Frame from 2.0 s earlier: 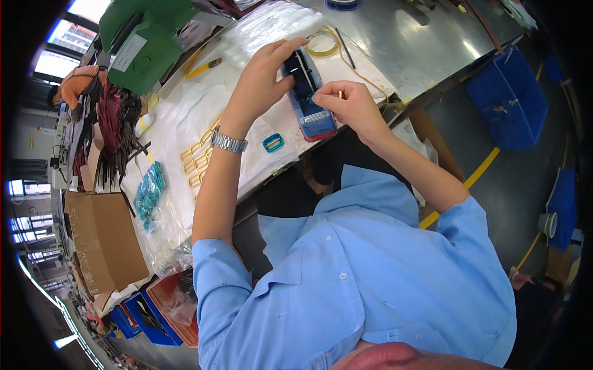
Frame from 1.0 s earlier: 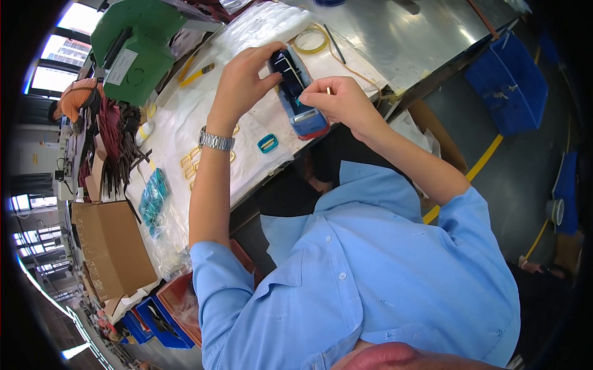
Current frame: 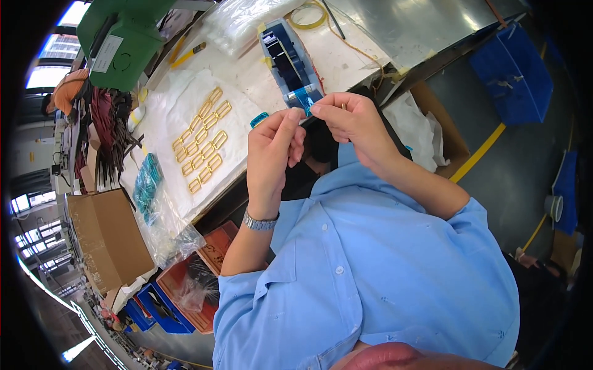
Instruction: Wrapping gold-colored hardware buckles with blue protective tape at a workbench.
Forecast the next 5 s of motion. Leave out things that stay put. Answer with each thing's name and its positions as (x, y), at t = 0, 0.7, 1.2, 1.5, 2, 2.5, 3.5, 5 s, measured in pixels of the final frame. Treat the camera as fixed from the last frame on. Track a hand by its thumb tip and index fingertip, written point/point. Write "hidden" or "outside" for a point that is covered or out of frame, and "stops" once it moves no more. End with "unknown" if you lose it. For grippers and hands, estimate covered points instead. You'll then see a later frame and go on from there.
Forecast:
gold metal slider buckle: (344, 107) (337, 122) (333, 132) (330, 138) (293, 121) (307, 132) (308, 129) (315, 126)
strip of blue protective tape: (305, 102) (303, 106) (305, 103) (302, 104) (308, 107) (311, 112) (303, 107) (307, 102)
left hand: (294, 112)/(308, 118) (332, 139)/(327, 134) (339, 142)/(337, 135) (326, 142)/(324, 138) (281, 122)/(288, 125) (294, 130)/(300, 128) (304, 125)/(308, 126) (306, 124)/(322, 123)
right hand: (316, 108)/(315, 116) (316, 117)/(312, 122) (321, 113)/(315, 116) (322, 113)/(315, 118) (322, 115)/(317, 124) (327, 137)/(320, 144) (333, 136)/(319, 142) (332, 131)/(321, 141)

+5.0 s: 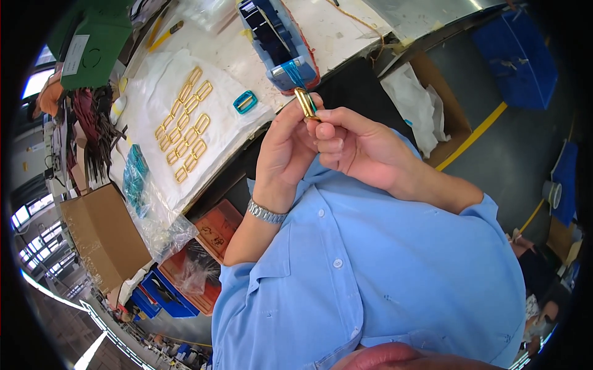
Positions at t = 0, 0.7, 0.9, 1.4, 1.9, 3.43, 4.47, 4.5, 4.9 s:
gold metal slider buckle: (306, 104) (291, 116) (292, 112) (297, 108) (296, 105) (289, 93) stops
left hand: (296, 101)/(314, 100) (283, 110)/(300, 115) (283, 107)/(300, 113) (285, 99)/(307, 107) (291, 101)/(308, 105) (285, 102)/(276, 95) (284, 103)/(287, 93) stops
right hand: (326, 110)/(313, 122) (339, 91)/(328, 112) (319, 91)/(299, 102) (312, 91)/(291, 103) (309, 92)/(297, 103) (308, 90)/(300, 96) (302, 82)/(289, 93) (302, 82)/(288, 93) (301, 90)/(301, 107)

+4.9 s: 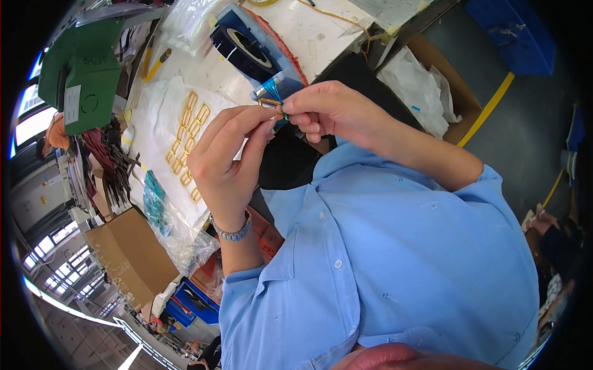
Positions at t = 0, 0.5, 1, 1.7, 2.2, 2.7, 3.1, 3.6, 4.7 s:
gold metal slider buckle: (274, 109) (287, 123) (286, 116) (286, 112) (283, 111) (286, 111) (279, 111) (277, 104) (271, 106)
left hand: (269, 122)/(269, 112) (274, 120)/(277, 109) (274, 116)/(270, 110) (270, 108)/(282, 115) (267, 107)/(277, 115) (273, 102)/(274, 112) (245, 124)/(235, 118) (280, 119)/(270, 113) unknown
right hand: (288, 104)/(291, 121) (305, 120)/(298, 131) (306, 118)/(300, 127) (306, 111)/(301, 121) (293, 95)/(289, 108) (288, 96)/(287, 108) (287, 97)/(281, 108) (289, 99)/(279, 106) (285, 96)/(280, 107)

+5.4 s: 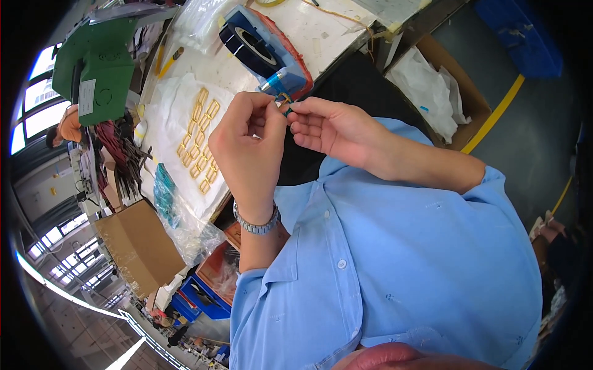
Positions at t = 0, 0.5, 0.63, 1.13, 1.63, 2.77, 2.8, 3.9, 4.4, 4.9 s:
gold metal slider buckle: (284, 105) (282, 99) (282, 99) (283, 104) (290, 111) (288, 102) (288, 102) (288, 104) (319, 119) (306, 139)
left hand: (271, 105)/(268, 105) (269, 97)/(267, 99) (269, 96)/(267, 98) (268, 101)/(267, 101) (281, 98)/(282, 98) (280, 104)/(278, 110) (280, 104)/(278, 110) (277, 99)/(277, 107) (311, 129)/(315, 133) (295, 138)/(293, 133)
right hand: (300, 102)/(292, 110) (299, 85)/(284, 99) (294, 86)/(281, 97) (294, 94)/(283, 106) (306, 104)/(294, 114) (304, 104)/(296, 110) (304, 104)/(296, 109) (289, 89)/(281, 97) (322, 113)/(318, 114) (302, 129)/(302, 129)

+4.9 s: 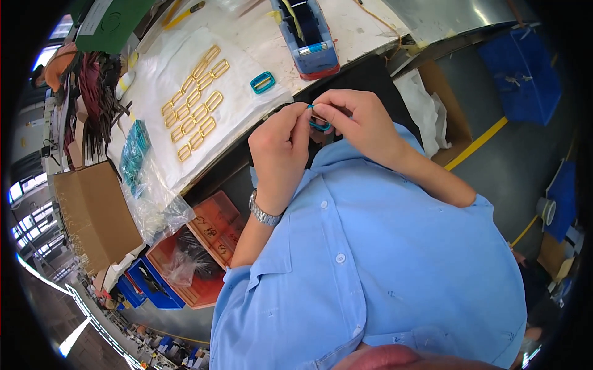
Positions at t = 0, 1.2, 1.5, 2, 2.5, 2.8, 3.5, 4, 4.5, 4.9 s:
gold metal slider buckle: (320, 119) (267, 150) (272, 157) (259, 163) (281, 141) (286, 134) (260, 81) stops
gold metal slider buckle: (214, 101) (214, 101) (214, 101) (214, 101) (214, 101) (214, 101) (214, 101) (214, 101) (214, 97) (238, 69)
left hand: (309, 116)/(307, 111) (263, 148)/(264, 149) (266, 155)/(266, 161) (262, 168)/(269, 176) (271, 152)/(257, 130) (283, 150)/(280, 124) (261, 93)/(252, 78) (208, 120)/(205, 120) (214, 107)/(210, 106) (198, 98)/(194, 97)
right hand: (321, 108)/(317, 109) (275, 137)/(277, 143) (277, 139)/(280, 148) (266, 143)/(263, 146) (287, 130)/(291, 144) (290, 122)/(293, 137) (309, 119)/(302, 129) (339, 44)/(340, 43) (318, 51)/(326, 45) (316, 51)/(324, 47)

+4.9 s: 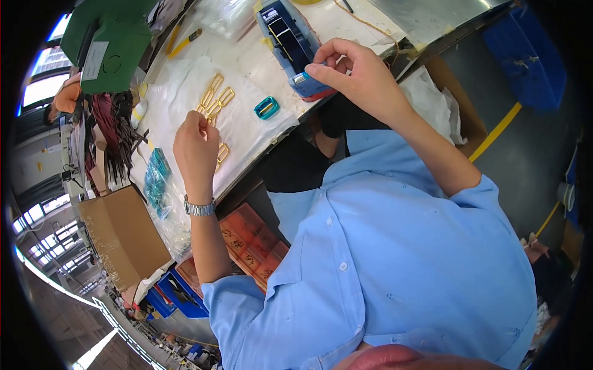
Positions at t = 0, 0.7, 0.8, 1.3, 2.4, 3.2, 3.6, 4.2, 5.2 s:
gold metal slider buckle: (241, 99) (293, 34) (286, 42) (308, 128) (321, 118) (327, 118) (330, 114) (322, 115) (317, 108)
strip of blue protective tape: (307, 75) (309, 70) (309, 70) (318, 97) (312, 87) (313, 87) (314, 85) (312, 86) (310, 82)
left hand: (209, 126)/(205, 126) (285, 40)/(283, 34) (277, 48)/(276, 42) (297, 131)/(300, 134) (318, 118)/(319, 126) (313, 112)/(328, 110) (322, 110)/(337, 107) (316, 114)/(330, 113) (312, 109)/(323, 105)
right hand: (312, 74)/(320, 66) (310, 76)/(317, 69) (309, 76)/(315, 69) (335, 125)/(332, 126) (337, 117)/(328, 123) (345, 121)/(329, 126) (344, 118)/(332, 124) (349, 112)/(345, 128) (326, 96)/(314, 100)

